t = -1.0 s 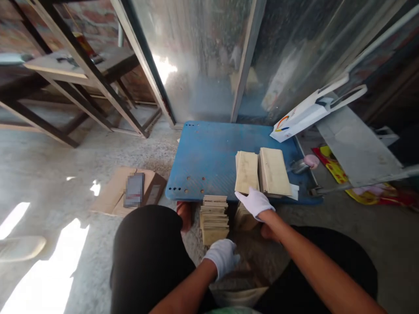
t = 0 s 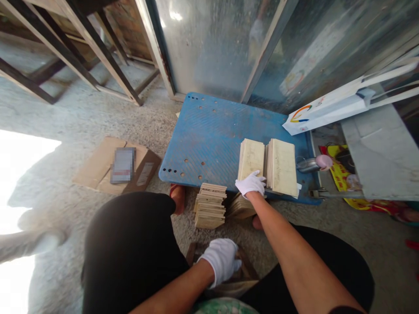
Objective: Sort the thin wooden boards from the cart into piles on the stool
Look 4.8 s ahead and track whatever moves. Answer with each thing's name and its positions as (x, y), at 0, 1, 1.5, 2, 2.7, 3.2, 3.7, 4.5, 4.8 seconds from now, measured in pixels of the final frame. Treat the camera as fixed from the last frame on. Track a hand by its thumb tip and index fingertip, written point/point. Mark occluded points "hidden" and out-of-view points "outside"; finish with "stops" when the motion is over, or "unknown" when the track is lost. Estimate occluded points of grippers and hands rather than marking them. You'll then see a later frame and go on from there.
thin pale wooden board: (253, 160) hidden hidden (303, 238) (279, 256) (260, 252) (247, 241) (241, 217) (243, 216)
left hand: (240, 262)/(232, 257) (245, 268)/(239, 264) (251, 264)/(245, 253) (248, 261)/(241, 253) (255, 262)/(256, 225) (243, 253)/(250, 242) (240, 245)/(239, 231) (242, 262)/(235, 254) (243, 263)/(236, 255)

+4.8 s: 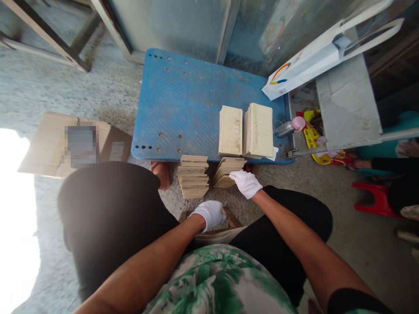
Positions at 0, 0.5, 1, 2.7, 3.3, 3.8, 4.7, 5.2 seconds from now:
thin pale wooden board: (231, 130) (231, 130) (231, 130) (232, 125) (252, 194) (236, 202) (224, 195) (224, 187)
left hand: (225, 218)/(220, 213) (225, 217)/(219, 212) (225, 217)/(221, 214) (227, 218)/(224, 212) (247, 209)/(248, 213) (241, 203)/(246, 202) (237, 194)/(240, 216) (239, 218)/(232, 221)
right hand: (231, 178)/(230, 176) (224, 154)/(245, 144) (217, 148)/(244, 139) (233, 128)/(232, 137) (269, 227)/(264, 217) (245, 232)/(250, 223) (238, 197)/(237, 196) (231, 189)/(233, 189)

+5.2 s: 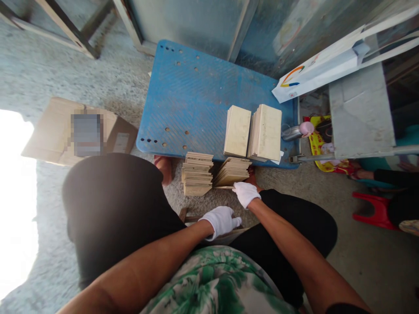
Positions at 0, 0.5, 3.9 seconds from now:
thin pale wooden board: (238, 131) (238, 131) (242, 210)
left hand: (242, 220)/(234, 222) (240, 220)/(233, 221) (242, 206)/(250, 206)
right hand: (233, 189)/(235, 190) (239, 180)/(241, 182) unknown

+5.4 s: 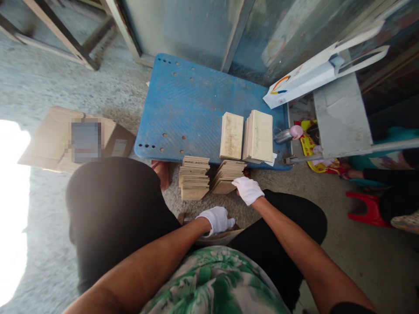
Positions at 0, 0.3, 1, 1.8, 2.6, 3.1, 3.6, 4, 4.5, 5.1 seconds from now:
left hand: (234, 221)/(227, 226) (231, 218)/(222, 219) (211, 205)/(206, 208) (210, 206)/(210, 214) stops
right hand: (234, 183)/(234, 183) (239, 183)/(238, 181) (224, 195)/(223, 198) (221, 195)/(220, 194) (216, 194)/(215, 193) (216, 195)/(215, 194) (219, 197)/(219, 198) (225, 199)/(225, 200) (226, 200)/(227, 201) (224, 196)/(223, 200)

